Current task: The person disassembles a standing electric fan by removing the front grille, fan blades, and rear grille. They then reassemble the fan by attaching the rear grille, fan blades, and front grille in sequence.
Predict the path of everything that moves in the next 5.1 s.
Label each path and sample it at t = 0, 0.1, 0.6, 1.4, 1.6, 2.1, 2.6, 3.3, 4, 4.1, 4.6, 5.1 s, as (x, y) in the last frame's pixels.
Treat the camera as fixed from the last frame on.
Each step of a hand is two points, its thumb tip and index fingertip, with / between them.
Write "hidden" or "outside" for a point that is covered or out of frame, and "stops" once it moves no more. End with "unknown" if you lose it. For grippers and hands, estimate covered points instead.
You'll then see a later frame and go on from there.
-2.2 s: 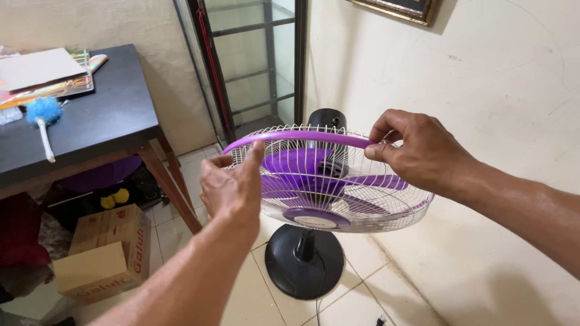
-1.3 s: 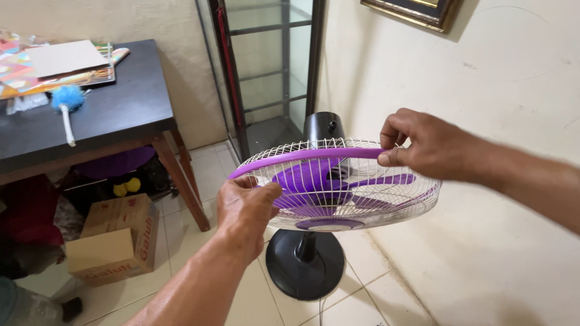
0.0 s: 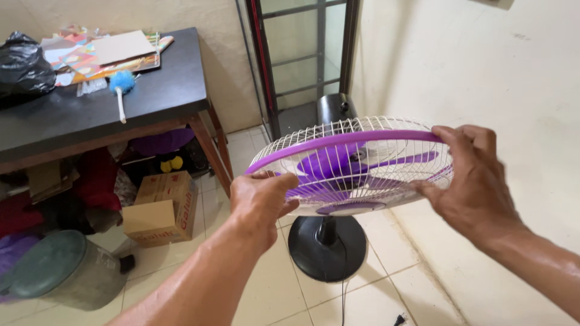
white front grille with purple-ringed badge: (352, 195) (351, 195) (365, 196) (350, 198) (335, 250) (295, 255) (256, 259) (251, 239) (218, 273) (227, 272) (258, 283) (258, 281)
purple grille rim ring: (352, 152) (355, 153) (369, 154) (357, 162) (354, 163) (328, 175) (352, 173) (335, 172) (274, 233) (288, 240) (290, 272) (274, 263)
left hand: (296, 180)/(285, 178) (295, 181)/(278, 178) (310, 191)/(290, 190) (293, 187)/(271, 180) (292, 249)/(273, 237) (245, 248)/(229, 230) (198, 240)/(195, 215) (203, 220)/(197, 200) (181, 255)/(173, 259) (189, 266)/(182, 266) (231, 306)/(224, 306) (252, 279)/(244, 274)
right hand: (410, 186)/(439, 135) (417, 182)/(444, 137) (428, 188)/(455, 178) (429, 145)/(426, 141) (420, 140)/(416, 141) (363, 173)/(373, 172) (383, 167)/(399, 164) (275, 124)/(289, 120) (275, 273)/(283, 273) (285, 284)/(292, 282) (306, 309)/(307, 307) (306, 298)/(315, 287)

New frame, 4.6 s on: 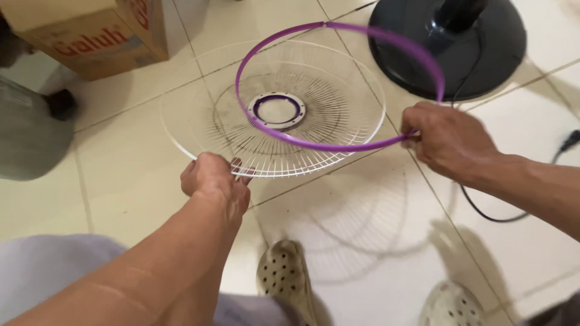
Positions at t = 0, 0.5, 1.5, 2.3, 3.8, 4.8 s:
white front grille with purple-ringed badge: (276, 110) (285, 83) stops
left hand: (224, 151)/(207, 155) (281, 22)/(244, 32) unknown
right hand: (408, 142)/(409, 139) (570, 47)/(566, 19) unknown

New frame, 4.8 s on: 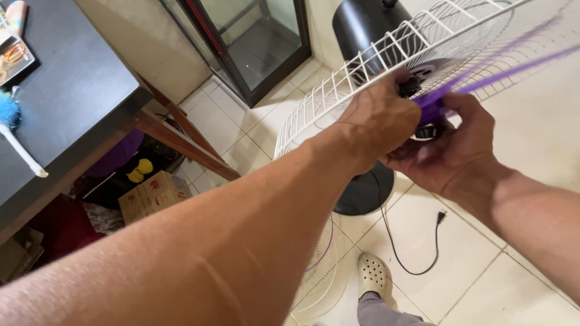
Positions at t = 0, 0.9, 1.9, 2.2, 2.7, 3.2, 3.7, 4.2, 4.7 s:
purple five-blade fan propeller: (428, 112) (412, 241) (373, 232) stops
white wire rear grille: (412, 74) (412, 74) (412, 74) (412, 74) (388, 76) (399, 39) (404, 31) (401, 36) (405, 43)
black plastic lock nut: hidden hidden hidden (404, 106) (392, 81) (406, 57) (403, 55) (401, 57) (403, 62)
left hand: (412, 108)/(405, 74) (359, 244)/(355, 225) (385, 220)/(374, 199) (375, 132)/(312, 101) (277, 54)/(295, 31) (267, 54)/(302, 6) (264, 57)/(305, 3) (262, 68)/(298, 8) (264, 74)/(301, 10)
right hand: (443, 97)/(409, 103) (393, 237)/(410, 239) (444, 148)/(432, 148) (450, 109)/(446, 107) (397, 70)/(392, 73) (427, 56)/(400, 62) (416, 49)/(414, 57) (416, 52)/(402, 60) (422, 53)/(398, 69)

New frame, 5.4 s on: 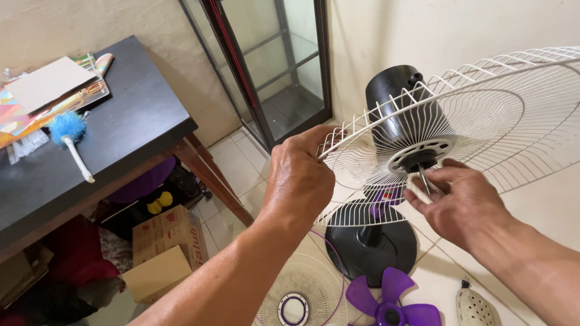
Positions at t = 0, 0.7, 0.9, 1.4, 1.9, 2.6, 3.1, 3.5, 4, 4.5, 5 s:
white wire rear grille: (420, 156) (396, 172) (397, 184) (362, 201) (260, 138) (234, 184) outside outside outside outside outside
black plastic lock nut: (419, 161) (403, 171) (402, 192) (389, 165) (266, 134) (230, 190) hidden outside outside outside outside
small black oscillation knob: (416, 79) (416, 79) (416, 79) (416, 79) (395, 87) (346, 108) hidden hidden outside hidden hidden
left hand: (312, 171)/(340, 128) (307, 174)/(336, 137) (308, 172)/(334, 140) (257, 218)/(274, 208) (226, 255)/(221, 229) (222, 302)/(214, 272) outside outside outside outside outside
right hand: (433, 166)/(429, 166) (425, 159)/(413, 169) (423, 162)/(410, 172) (405, 181)/(440, 135) (433, 72)/(438, 61) (368, 102)/(367, 87) (385, 220)/(403, 190) (387, 319)/(379, 300) (352, 302)/(352, 301) outside outside

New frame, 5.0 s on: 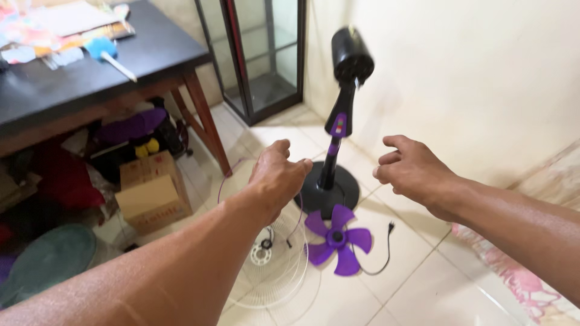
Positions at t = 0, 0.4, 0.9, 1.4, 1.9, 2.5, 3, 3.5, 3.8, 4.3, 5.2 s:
white wire rear grille: (261, 254) (261, 254) (261, 254) (261, 254) (261, 254) (263, 230) (241, 61) outside outside outside outside
black plastic lock nut: (266, 244) (266, 244) (266, 244) (266, 244) (266, 244) (264, 225) (245, 58) outside outside outside outside
small black oscillation knob: (289, 243) (289, 243) (289, 243) (289, 243) (289, 243) (297, 216) (322, 84) (372, 38) (367, 43) (367, 44) (367, 52)
left hand: (310, 161)/(286, 143) (349, 39)/(306, 29) (309, 52)/(285, 55) (244, 180)/(230, 177) (238, 234)/(229, 246) (232, 269)/(235, 266) (196, 171)/(195, 167) (211, 117)/(217, 114) (224, 109)/(227, 109) (229, 108)/(231, 105) (229, 103)/(231, 98)
right hand: (374, 167)/(387, 140) (441, 92)/(460, 50) (425, 113)/(440, 78) (339, 181)/(338, 157) (301, 220)/(302, 215) (300, 219)/(301, 217) (326, 81)/(328, 82) (380, 32)/(380, 36) (374, 39)/(373, 42) (374, 36)/(373, 42) (366, 50)/(367, 55)

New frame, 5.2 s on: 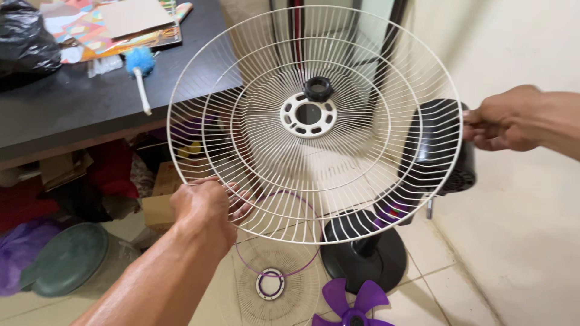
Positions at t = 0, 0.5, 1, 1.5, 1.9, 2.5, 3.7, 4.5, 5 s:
white wire rear grille: (308, 114) (368, 88) (455, 130) (422, 206) (445, 204) (446, 202) (447, 181) stops
black plastic lock nut: (318, 90) (385, 60) (506, 114) (449, 266) (424, 241) (423, 230) (425, 208) stops
left hand: (212, 192)/(219, 181) (238, 170)/(244, 159) (304, 143)/(312, 136) (333, 134)/(344, 127) (434, 104)/(432, 116) (472, 131)/(472, 126) (490, 101)/(555, 87) (509, 96)/(563, 93) (510, 100)/(561, 94)
right hand: (465, 114)/(466, 123) (531, 69)/(542, 64) (479, 129)/(491, 103) (465, 249)/(454, 255) (439, 230)/(432, 231) (433, 226)/(427, 224) (435, 202)/(421, 204) stops

